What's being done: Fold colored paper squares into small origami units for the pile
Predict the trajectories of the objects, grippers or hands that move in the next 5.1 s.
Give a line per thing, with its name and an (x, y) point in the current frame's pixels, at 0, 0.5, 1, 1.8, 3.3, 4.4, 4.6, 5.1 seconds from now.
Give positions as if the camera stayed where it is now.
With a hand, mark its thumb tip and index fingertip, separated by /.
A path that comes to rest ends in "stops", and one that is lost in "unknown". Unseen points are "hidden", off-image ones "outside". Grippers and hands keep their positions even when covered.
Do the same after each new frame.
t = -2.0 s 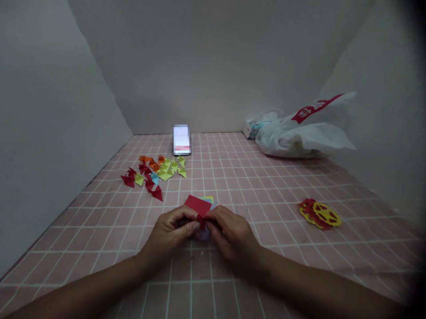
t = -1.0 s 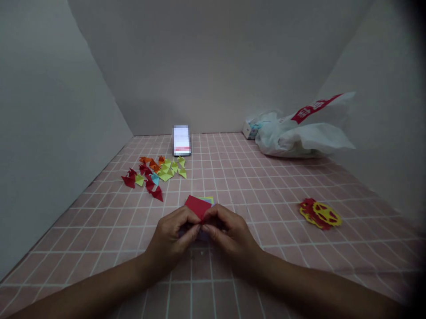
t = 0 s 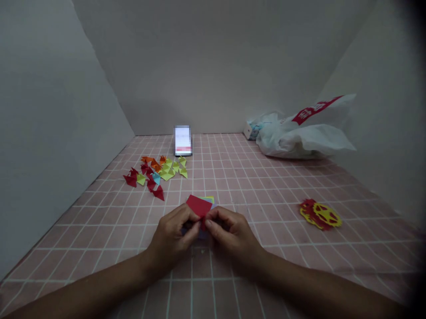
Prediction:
red folded origami piece: (203, 222) (204, 222) (204, 221) (204, 213) (205, 216) (204, 219) (204, 218) (204, 225)
left hand: (197, 221)/(199, 229) (197, 221)/(199, 228) (197, 221)/(199, 228) (192, 218)/(195, 223) (195, 221)/(201, 227) (194, 219)/(199, 224) (193, 217)/(197, 219) (198, 220)/(195, 215)
right hand: (206, 223)/(206, 229) (207, 224)/(209, 230) (209, 223)/(209, 229) (210, 208)/(214, 216) (210, 213)/(213, 218) (208, 216)/(214, 215) (209, 219)/(213, 214) (205, 222)/(211, 226)

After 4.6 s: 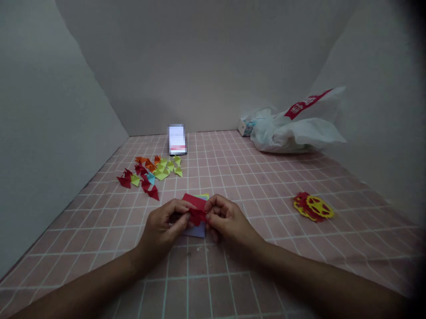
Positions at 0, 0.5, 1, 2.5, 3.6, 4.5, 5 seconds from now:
red folded origami piece: (198, 215) (198, 223) (198, 228) (197, 234) (197, 237) (196, 238) (199, 235)
left hand: (187, 215)/(191, 217) (193, 218)/(189, 213) (196, 221)/(190, 219) (197, 222)/(193, 224) (199, 225)/(194, 226) (198, 228)/(193, 228) (200, 227)/(196, 221)
right hand: (203, 217)/(207, 212) (198, 220)/(205, 223) (197, 218)/(201, 227) (197, 227)/(203, 228) (200, 227)/(205, 232) (202, 216)/(208, 235) (198, 220)/(204, 231)

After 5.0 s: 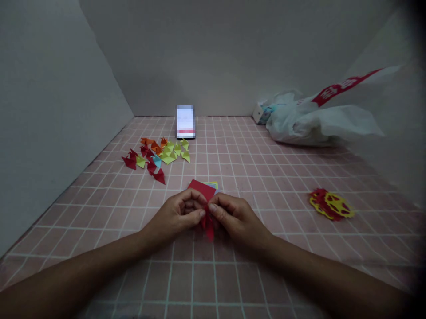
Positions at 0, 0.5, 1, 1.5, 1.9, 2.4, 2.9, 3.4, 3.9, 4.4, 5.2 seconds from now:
red folded origami piece: (208, 222) (208, 221) (208, 221) (205, 204) (206, 206) (206, 202) (205, 209) (205, 213) (206, 215) (205, 214) (206, 218)
left hand: (209, 214)/(205, 208) (206, 209)/(204, 207) (204, 207)/(202, 211) (197, 199)/(193, 200) (205, 208)/(198, 204) (205, 205)/(199, 198) (208, 211)/(205, 205) (209, 209)/(206, 209) (209, 208)/(206, 209) (203, 199)/(207, 212) (207, 208)/(207, 214)
right hand: (208, 207)/(213, 219) (205, 215)/(211, 213) (205, 211)/(210, 212) (206, 212)/(210, 205) (213, 209)/(212, 205) (214, 204)/(212, 198) (207, 208)/(206, 202) (205, 213)/(204, 203) (205, 213)/(208, 207) (206, 207)/(212, 209) (205, 212)/(209, 213)

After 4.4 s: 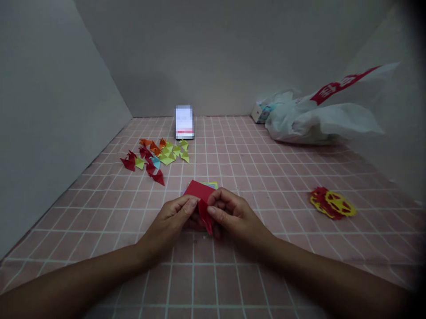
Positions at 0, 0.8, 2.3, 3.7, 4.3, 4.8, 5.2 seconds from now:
red folded origami piece: (204, 215) (206, 219) (205, 222) (204, 228) (204, 229) (204, 224) (205, 222)
left hand: (202, 200)/(207, 213) (206, 209)/(206, 215) (207, 211)/(207, 218) (206, 220)/(204, 227) (206, 223)/(202, 230) (208, 215)/(203, 218) (206, 210)/(203, 219)
right hand: (206, 208)/(211, 210) (204, 213)/(209, 214) (204, 218)/(210, 214) (204, 213)/(211, 217) (204, 212)/(212, 220) (206, 212)/(211, 216) (206, 211)/(212, 216)

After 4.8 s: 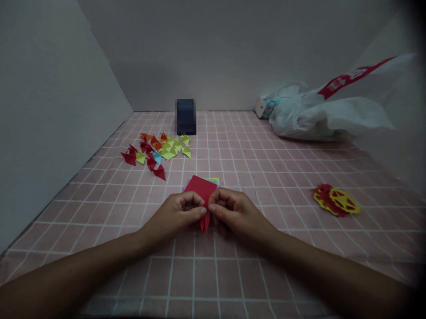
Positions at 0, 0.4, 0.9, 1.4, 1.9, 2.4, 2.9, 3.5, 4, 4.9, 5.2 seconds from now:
red folded origami piece: (205, 219) (207, 217) (206, 220) (206, 223) (206, 228) (202, 212) (202, 206) (207, 198) (209, 201) (208, 200) (208, 205)
left hand: (209, 210)/(204, 213) (208, 205)/(204, 214) (208, 207)/(204, 216) (210, 214)/(204, 216) (211, 220)/(207, 221) (207, 204)/(201, 209) (204, 198)/(196, 199) (205, 207)/(206, 197) (204, 207)/(207, 204) (200, 207)/(203, 209) (201, 209)/(205, 212)
right hand: (207, 207)/(213, 211) (208, 206)/(213, 211) (206, 208)/(213, 213) (207, 207)/(214, 216) (206, 211)/(215, 220) (206, 215)/(206, 210) (207, 214)/(206, 211) (212, 196)/(213, 200) (210, 200)/(211, 205) (213, 210)/(211, 210) (213, 214)/(210, 217)

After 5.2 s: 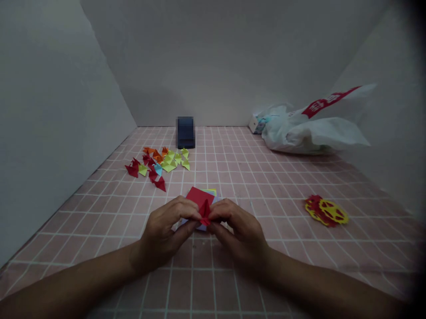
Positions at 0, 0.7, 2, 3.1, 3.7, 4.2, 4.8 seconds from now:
left hand: (199, 219)/(202, 221) (198, 218)/(200, 218) (202, 218)/(198, 213) (200, 210)/(195, 216) (205, 210)/(200, 207) (204, 210)/(197, 216) (205, 212)/(198, 217)
right hand: (210, 224)/(207, 225) (209, 222)/(208, 225) (209, 213)/(212, 208) (207, 212)/(216, 216) (206, 210)/(213, 216) (206, 211)/(210, 219) (206, 216)/(210, 227)

